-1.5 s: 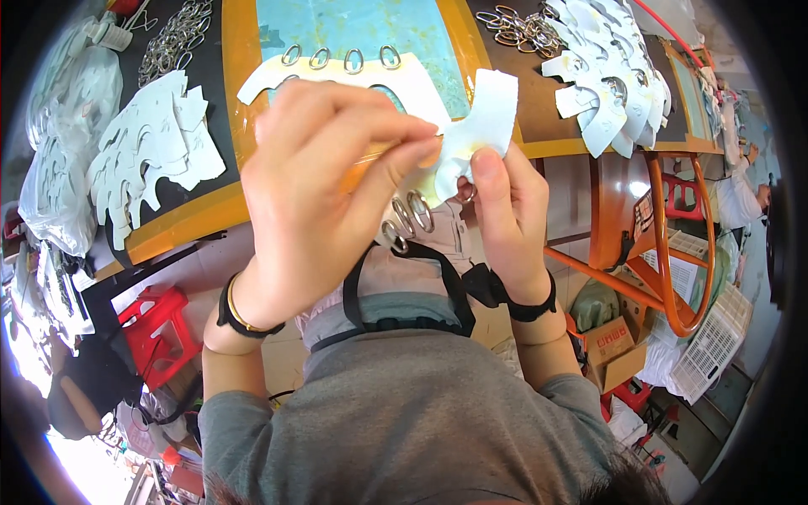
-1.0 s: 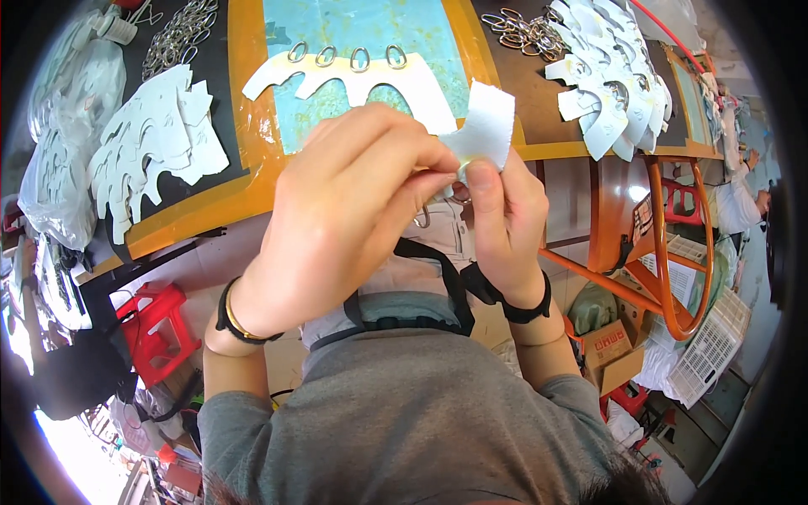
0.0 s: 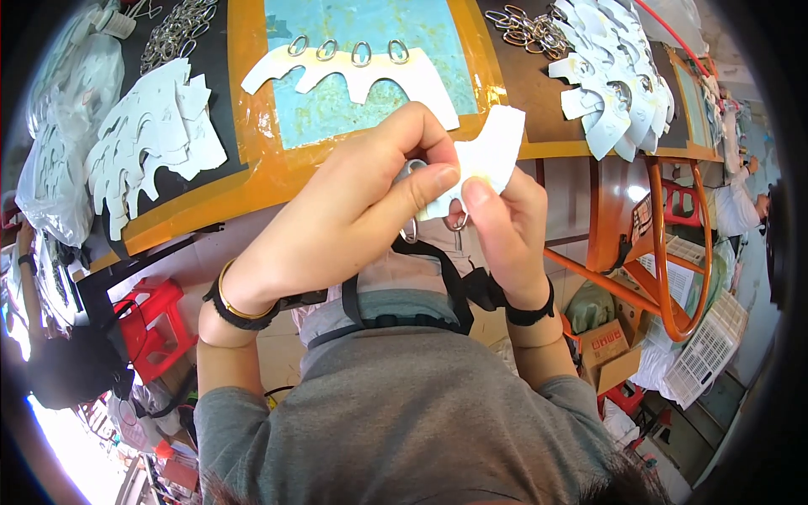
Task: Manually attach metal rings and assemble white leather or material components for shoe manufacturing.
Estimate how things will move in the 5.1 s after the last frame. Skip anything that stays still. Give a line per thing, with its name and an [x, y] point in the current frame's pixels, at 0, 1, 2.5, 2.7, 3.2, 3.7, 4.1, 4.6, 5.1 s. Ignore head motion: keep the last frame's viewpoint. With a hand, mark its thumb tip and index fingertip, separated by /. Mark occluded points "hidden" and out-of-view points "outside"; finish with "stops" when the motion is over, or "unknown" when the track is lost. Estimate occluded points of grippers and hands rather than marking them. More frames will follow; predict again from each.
white leather shoe piece with metal rings: [465, 167] [454, 181] [455, 180] [455, 183] [445, 188] [444, 189] [445, 171] [442, 166] [441, 157]
left hand: [446, 172]/[438, 170] [445, 171]/[446, 132] [432, 202]/[419, 189] [434, 209]/[422, 195] [418, 199]/[412, 185] [419, 197]/[411, 191] [440, 189]/[456, 175] [435, 205]/[433, 189] [465, 255]/[445, 210]
right hand: [468, 188]/[440, 176] [484, 174]/[443, 167] [489, 163]/[451, 184] [485, 163]/[453, 186] [485, 162]/[446, 165] [481, 171]/[439, 171] [454, 184]/[423, 173] [461, 175]/[432, 163] [500, 206]/[506, 162]

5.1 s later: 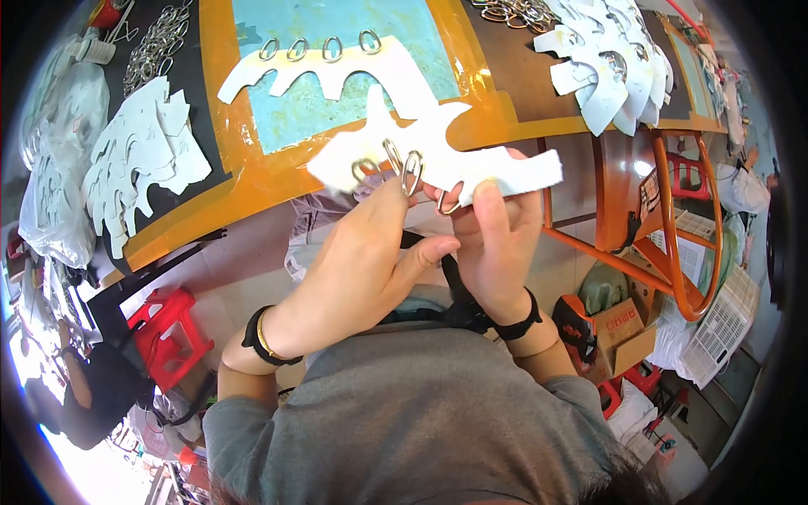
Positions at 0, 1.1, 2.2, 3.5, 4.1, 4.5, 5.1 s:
white leather shoe piece with metal rings: [419, 149] [402, 130] [404, 137] [414, 142] [421, 114] [380, 93] [336, 151]
left hand: [453, 250]/[430, 204] [400, 203]/[393, 192] [405, 207]/[398, 200] [397, 211]/[400, 209] [412, 208]/[394, 185] [341, 180]/[325, 159] [329, 106]/[318, 86]
right hand: [485, 196]/[490, 148] [418, 190]/[420, 180] [416, 189]/[430, 180] [430, 176]/[426, 180] [423, 174]/[410, 165] [417, 228]/[408, 213] [369, 84]/[370, 64]

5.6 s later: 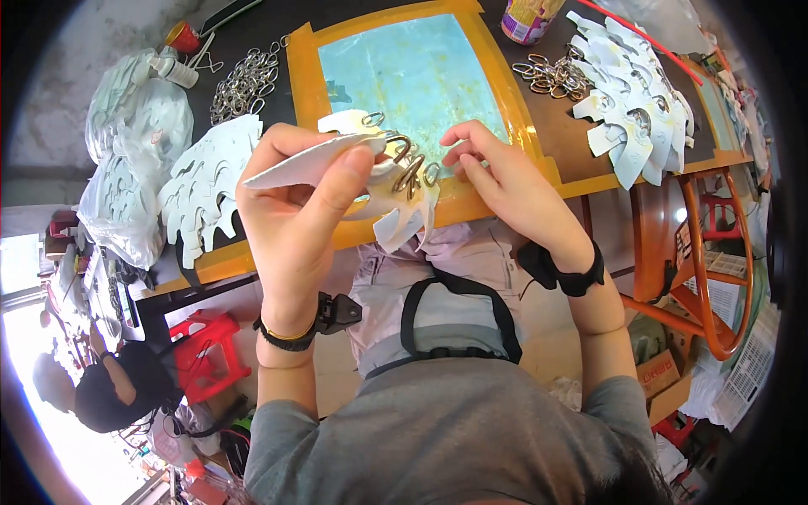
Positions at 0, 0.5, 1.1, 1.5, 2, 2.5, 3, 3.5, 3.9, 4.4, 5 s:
white leather shoe piece with metal rings: [394, 183] [337, 207] [267, 198] [287, 209] [369, 215] [391, 187] [402, 189] [398, 185] [399, 195] [418, 203] [409, 187]
white leather shoe piece with metal rings: [372, 133] [367, 155] [402, 56] [427, 48] [423, 63] stops
left hand: [359, 161]/[336, 151] [284, 187]/[263, 180] [212, 180]/[215, 180] [231, 183]/[239, 184] [331, 158]/[349, 156] [422, 188]/[388, 152] [420, 190]/[397, 164] [416, 184]/[384, 160] [415, 189]/[386, 162] [442, 214]/[413, 173] [397, 146]/[384, 133]
right hand: [467, 161]/[446, 139] [399, 169]/[380, 138] [416, 40]/[400, 29] [445, 44]/[428, 30] [423, 88]/[429, 71] [442, 178]/[450, 162] [444, 193]/[447, 184] [441, 179]/[452, 166] [438, 190]/[449, 174] [454, 218]/[467, 204] [445, 201]/[439, 181]

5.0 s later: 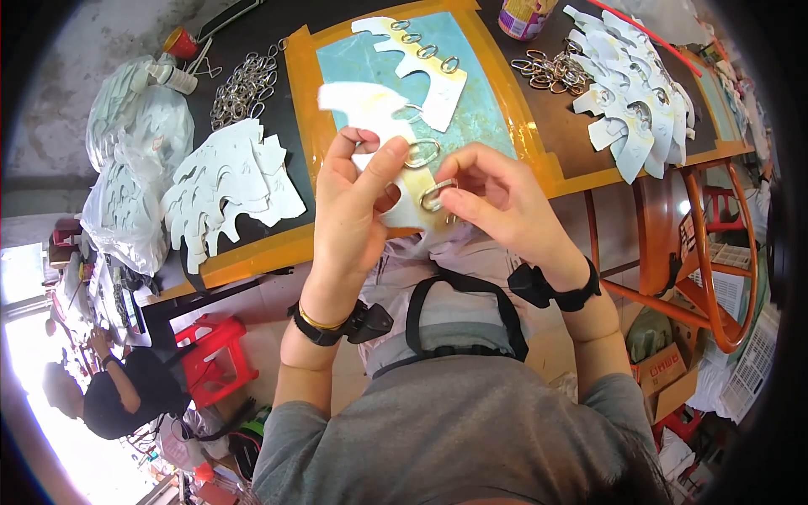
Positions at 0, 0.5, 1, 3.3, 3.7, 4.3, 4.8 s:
white leather shoe piece with metal rings: [410, 187] [390, 151] [500, 205] [535, 211] [526, 202] [525, 202] [516, 210]
left hand: [397, 146]/[384, 134] [374, 165]/[368, 141] [461, 239]/[435, 191] [525, 231]/[530, 224] [518, 240]/[516, 229] [514, 235]/[512, 227] [502, 241]/[505, 234]
right hand: [446, 200]/[440, 180] [501, 159]/[469, 134] [573, 180]/[548, 135] [551, 224]/[555, 226] [539, 217]/[542, 227] [522, 235]/[533, 229] [523, 236]/[527, 235]

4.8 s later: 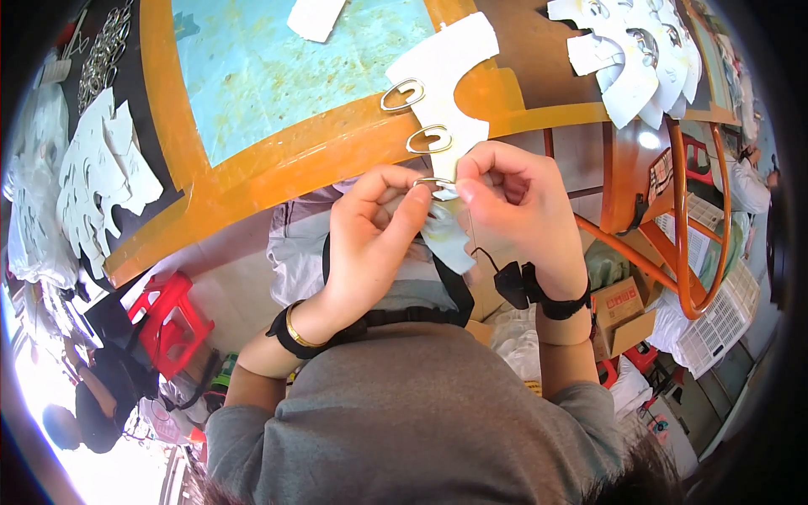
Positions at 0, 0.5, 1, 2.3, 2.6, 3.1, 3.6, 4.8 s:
white leather shoe piece with metal rings: [448, 151] [445, 157] [450, 158] [449, 162] [446, 177] [490, 151] [486, 169] [470, 171]
left hand: [425, 197]/[430, 185] [430, 208]/[430, 189] [427, 200]/[429, 184] [441, 208]/[438, 202] [453, 216]/[456, 213] [487, 169]/[495, 180] [474, 193]/[471, 198] [464, 218]/[462, 208]
right hand: [457, 193]/[463, 189] [441, 206]/[454, 198] [454, 188]/[464, 182] [453, 180]/[483, 173] [459, 201]/[489, 186] [500, 194]/[517, 187] [506, 214]/[517, 203] [489, 203]/[498, 197]

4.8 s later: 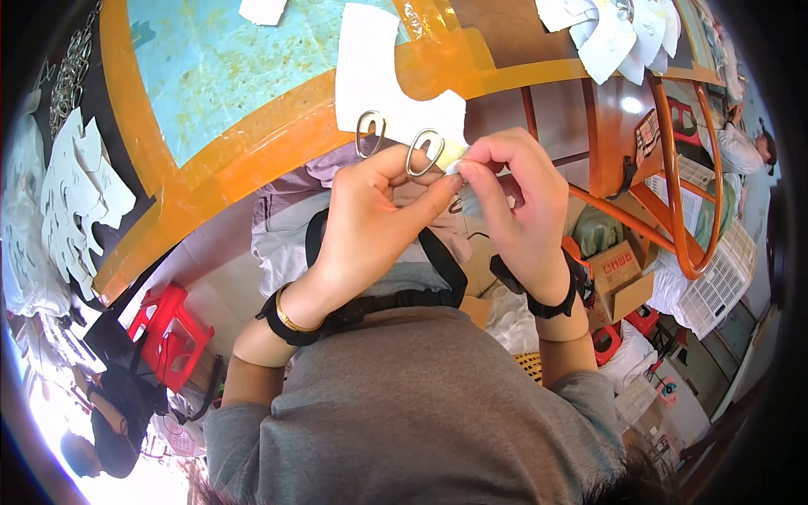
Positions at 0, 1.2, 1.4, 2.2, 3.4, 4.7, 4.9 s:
white leather shoe piece with metal rings: [444, 139] [446, 144] [448, 141] [454, 122] [456, 118] [444, 130] [446, 130]
left hand: [444, 188]/[440, 178] [444, 201]/[442, 188] [447, 201]/[441, 188] [467, 149]/[458, 159] [460, 150]/[470, 151] [457, 174]/[448, 156] [458, 167]/[451, 155]
right hand: [468, 169]/[476, 162] [451, 175]/[463, 168] [456, 175]/[467, 169] [498, 178]/[518, 163] [493, 158]/[497, 149] [473, 167]/[474, 165] [475, 164]/[477, 160]

